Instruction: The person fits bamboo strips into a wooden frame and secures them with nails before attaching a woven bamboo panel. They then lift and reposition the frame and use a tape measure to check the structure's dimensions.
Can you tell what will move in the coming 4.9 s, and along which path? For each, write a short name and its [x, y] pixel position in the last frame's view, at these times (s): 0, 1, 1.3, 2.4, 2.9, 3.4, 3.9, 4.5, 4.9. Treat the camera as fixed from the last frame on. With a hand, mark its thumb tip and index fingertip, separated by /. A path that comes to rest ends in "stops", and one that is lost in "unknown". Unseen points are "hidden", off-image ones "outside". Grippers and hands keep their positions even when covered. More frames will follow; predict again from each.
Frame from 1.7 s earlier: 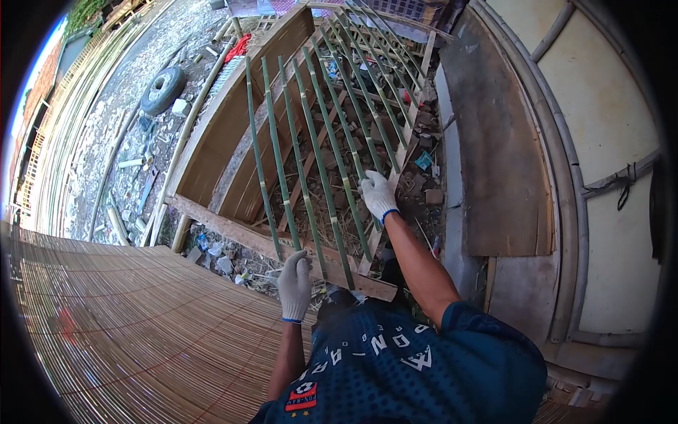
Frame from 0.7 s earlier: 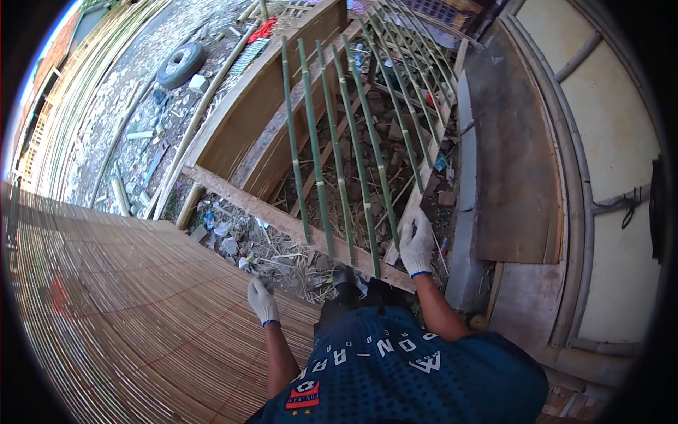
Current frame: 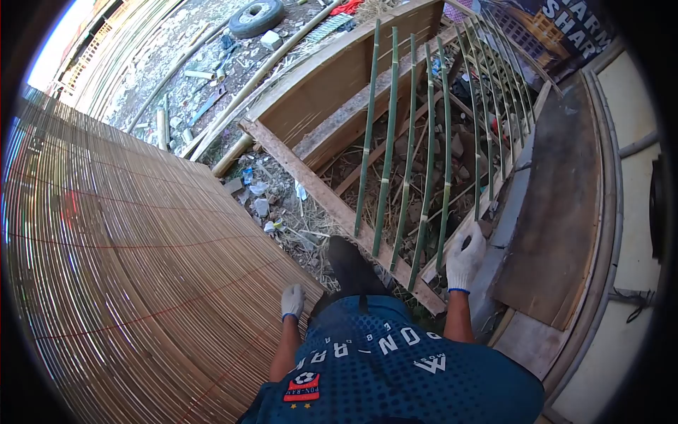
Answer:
left hand: [297, 283]/[302, 287] [243, 130]/[241, 120] [258, 108]/[262, 96] [248, 76]/[254, 77] [278, 52]/[282, 55] [295, 59]/[298, 63] [307, 52]/[305, 55] [329, 39]/[328, 43] [296, 41]/[297, 46]
right hand: [462, 233]/[475, 223] [270, 117]/[284, 99] [268, 103]/[283, 89] [275, 85]/[290, 77] [275, 84]/[289, 80] [275, 81]/[288, 76] [272, 91]/[289, 88] [276, 92]/[290, 87] [280, 89]/[292, 88]

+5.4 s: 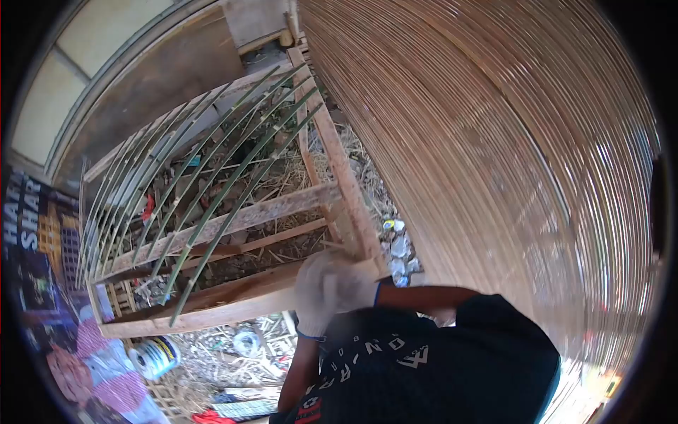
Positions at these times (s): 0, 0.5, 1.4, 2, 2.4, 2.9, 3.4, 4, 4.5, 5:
yellow-handled hammer: [338, 152] [338, 152] [338, 152] [351, 156] [362, 159] [377, 164] [411, 183] [356, 170] [341, 210] [346, 208]
left hand: [329, 275]/[324, 257] [380, 200]/[360, 192] [346, 158]/[327, 156] unknown
right hand: [322, 308]/[313, 293] [413, 149]/[409, 146] [366, 159]/[368, 160] unknown

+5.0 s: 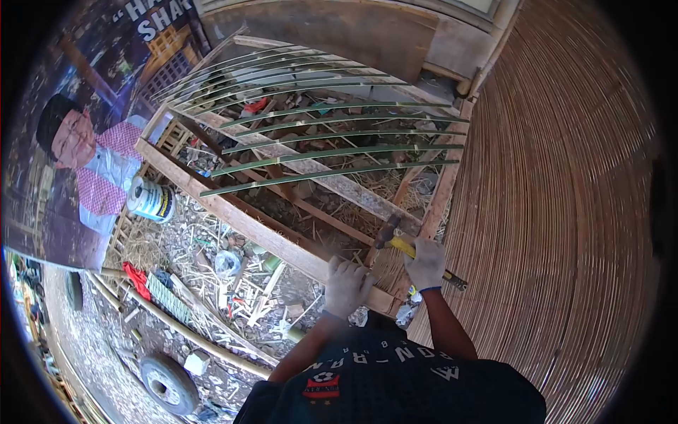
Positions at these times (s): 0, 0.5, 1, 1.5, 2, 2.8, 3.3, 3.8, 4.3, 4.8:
left hand: [371, 276]/[364, 270] [302, 233]/[298, 234] stops

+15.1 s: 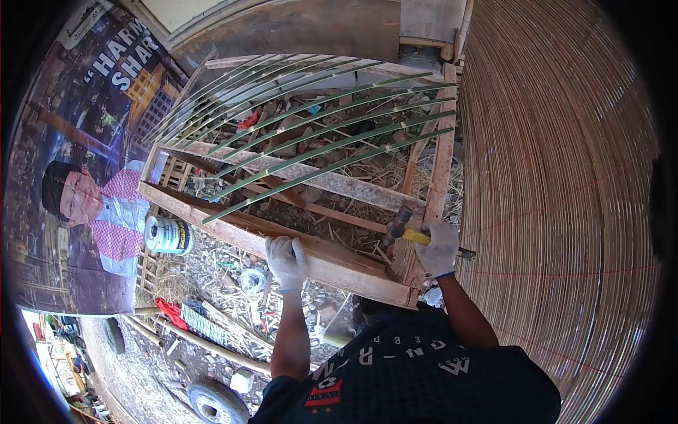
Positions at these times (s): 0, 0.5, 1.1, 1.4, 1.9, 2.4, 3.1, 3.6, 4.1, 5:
yellow-handled hammer: [418, 237] [418, 238] [418, 237] [418, 237] [417, 236] [419, 236] [416, 232] [419, 238] [390, 259] [386, 261]
green bamboo strip: [323, 170] [323, 170] [323, 170] [323, 170] [323, 170] [323, 170] [323, 170] [323, 170] [323, 170] [324, 136]
green bamboo strip: [325, 148] [325, 148] [325, 148] [325, 148] [325, 148] [325, 148] [325, 148] [325, 148] [325, 148] [322, 129]
left hand: [296, 240]/[296, 248] [297, 240]/[297, 248] [297, 240]/[297, 248] [296, 240]/[297, 248] [296, 239]/[296, 248] [296, 239]/[296, 247] [295, 242]/[296, 248] [297, 251]/[295, 251] [298, 220]/[290, 196] [325, 127]/[323, 92]
right hand: [418, 240]/[423, 229] [418, 241]/[425, 230] [418, 241]/[424, 229] [418, 240]/[423, 229] [418, 239]/[423, 230] [417, 237]/[424, 229] [419, 237]/[420, 228] [413, 246]/[423, 240] [389, 266]/[397, 263] [387, 268]/[395, 268]

